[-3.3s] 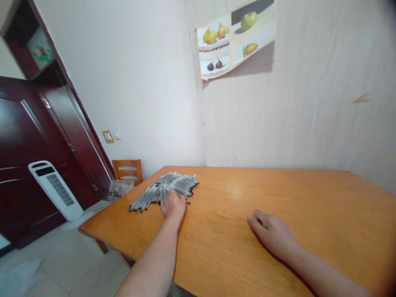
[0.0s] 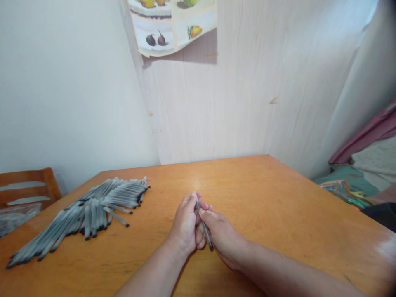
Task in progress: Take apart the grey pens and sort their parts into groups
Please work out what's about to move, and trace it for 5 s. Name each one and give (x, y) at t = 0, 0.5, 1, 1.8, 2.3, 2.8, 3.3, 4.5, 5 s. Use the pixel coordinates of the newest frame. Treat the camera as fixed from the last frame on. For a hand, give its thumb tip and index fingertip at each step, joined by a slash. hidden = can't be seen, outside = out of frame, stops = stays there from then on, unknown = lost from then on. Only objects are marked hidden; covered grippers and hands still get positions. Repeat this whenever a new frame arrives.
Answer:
grey pen (translucent barrel): (205, 226) (194, 221) (192, 219) (198, 209) (190, 215) (183, 210) (181, 209) (179, 190) (178, 187)
translucent pen cap: (196, 197) (195, 197) hidden hidden hidden hidden (206, 194) (204, 194) hidden
small black pen end plug: (212, 248) (192, 246) (190, 240) (190, 239) (190, 238) (186, 230) (186, 227) hidden hidden
left hand: (195, 193)/(200, 197) (198, 200)/(200, 200) (198, 194)/(199, 201) (203, 196)/(206, 198) (190, 197)/(196, 197) (183, 197)/(186, 194) (180, 195)/(184, 192) (180, 189)/(181, 185) (183, 188)/(183, 188)
right hand: (201, 208)/(199, 234) (208, 195)/(207, 202) (194, 189)/(191, 194) (203, 181)/(200, 188) unknown

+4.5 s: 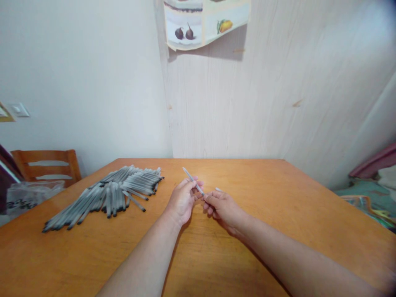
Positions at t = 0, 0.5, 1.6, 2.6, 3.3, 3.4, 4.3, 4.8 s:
left hand: (196, 182)/(197, 178) (200, 181)/(199, 181) (200, 180)/(197, 183) (200, 180)/(197, 183) (200, 180)/(196, 183) (199, 180)/(196, 183) (200, 181)/(195, 186) (202, 183)/(200, 187)
right hand: (204, 196)/(204, 203) (206, 194)/(208, 201) (201, 196)/(206, 199) (202, 194)/(204, 198) (202, 195)/(205, 197) stops

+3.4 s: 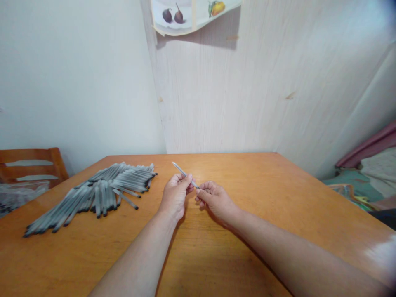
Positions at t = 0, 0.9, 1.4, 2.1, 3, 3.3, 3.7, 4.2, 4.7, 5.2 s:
grey pen (translucent barrel): (184, 175) (185, 176) (187, 176) (181, 178) (179, 179) (183, 180) (185, 180) (185, 180) (170, 174) (169, 173)
small black pen end plug: hidden (198, 188) (198, 189) (199, 189) (220, 181) stops
thin black ink refill: hidden hidden hidden hidden hidden hidden hidden (199, 191) (191, 190) (204, 185)
left hand: (193, 175)/(189, 179) (193, 176)/(189, 181) (196, 178)/(194, 182) (189, 176)/(187, 181) (185, 178)/(185, 182) (188, 180)/(189, 183) (190, 180)/(190, 184) (192, 180)/(191, 184) (177, 174)/(177, 178) (178, 175)/(178, 180)
right hand: (196, 189)/(199, 192) (197, 191)/(199, 193) (199, 191)/(202, 191) (198, 193)/(201, 193) (222, 181)/(221, 183) (221, 182)/(221, 183) (216, 181)/(216, 184) (202, 193)/(204, 198) (203, 200)/(205, 205) (212, 195)/(214, 198)

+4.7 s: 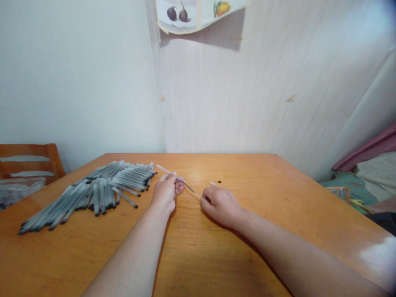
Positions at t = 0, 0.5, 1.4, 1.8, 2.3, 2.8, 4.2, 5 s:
grey pen (translucent barrel): (170, 173) (170, 171) (189, 185) (187, 185) (188, 184) (189, 184) (190, 181) (190, 181)
thin black ink refill: (191, 190) (204, 185) (210, 184) stops
left hand: (178, 173)/(177, 177) (178, 174)/(178, 179) (192, 189)/(190, 192) (192, 189)/(187, 191) (189, 193)/(187, 191) (188, 191)/(187, 191) (165, 178)/(162, 178) (135, 191)/(125, 193)
right hand: (204, 199)/(205, 204) (213, 195)/(214, 198) (213, 193)/(215, 197) (223, 180)/(223, 185) (215, 184)/(215, 183) (222, 180)/(221, 182) (218, 178)/(218, 180) (218, 177)/(218, 180)

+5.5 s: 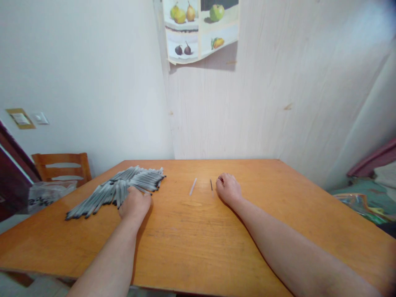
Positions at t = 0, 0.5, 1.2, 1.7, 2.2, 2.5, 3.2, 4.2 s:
grey pen: hidden (190, 171) (209, 188) (204, 193) stops
translucent pen cap: hidden (194, 161) (215, 174) (210, 177) stops
left hand: (147, 192)/(136, 192) (191, 175)/(191, 171) (209, 188)/(213, 187) (210, 180)/(212, 185) (212, 179)/(212, 184) (212, 179)/(213, 183) (213, 179)/(214, 186) (212, 179)/(214, 183)
right hand: (220, 180)/(219, 183) (219, 180)/(218, 183) (217, 169)/(213, 172) (211, 172)/(207, 178) (212, 171)/(208, 177) stops

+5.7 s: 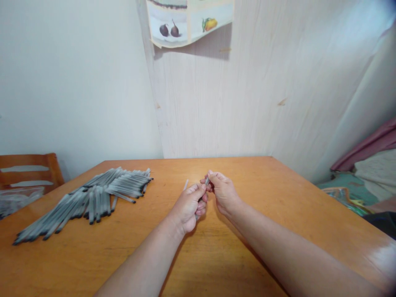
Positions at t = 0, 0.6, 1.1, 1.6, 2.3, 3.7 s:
grey pen: (201, 198) (196, 199) (184, 197) (182, 195) (184, 191) (186, 181)
translucent pen cap: (207, 181) (222, 167) (222, 182) (223, 187) (224, 188) hidden
left hand: (209, 185)/(207, 190) (202, 188)/(201, 191) (188, 183)/(189, 184) (183, 184)/(186, 182) (181, 183)/(182, 179) (185, 177)/(185, 178)
right hand: (209, 170)/(208, 179) (225, 160)/(223, 166) (221, 181)/(223, 186) (221, 182)/(223, 187) (195, 195)/(197, 205) (197, 186)/(197, 194)

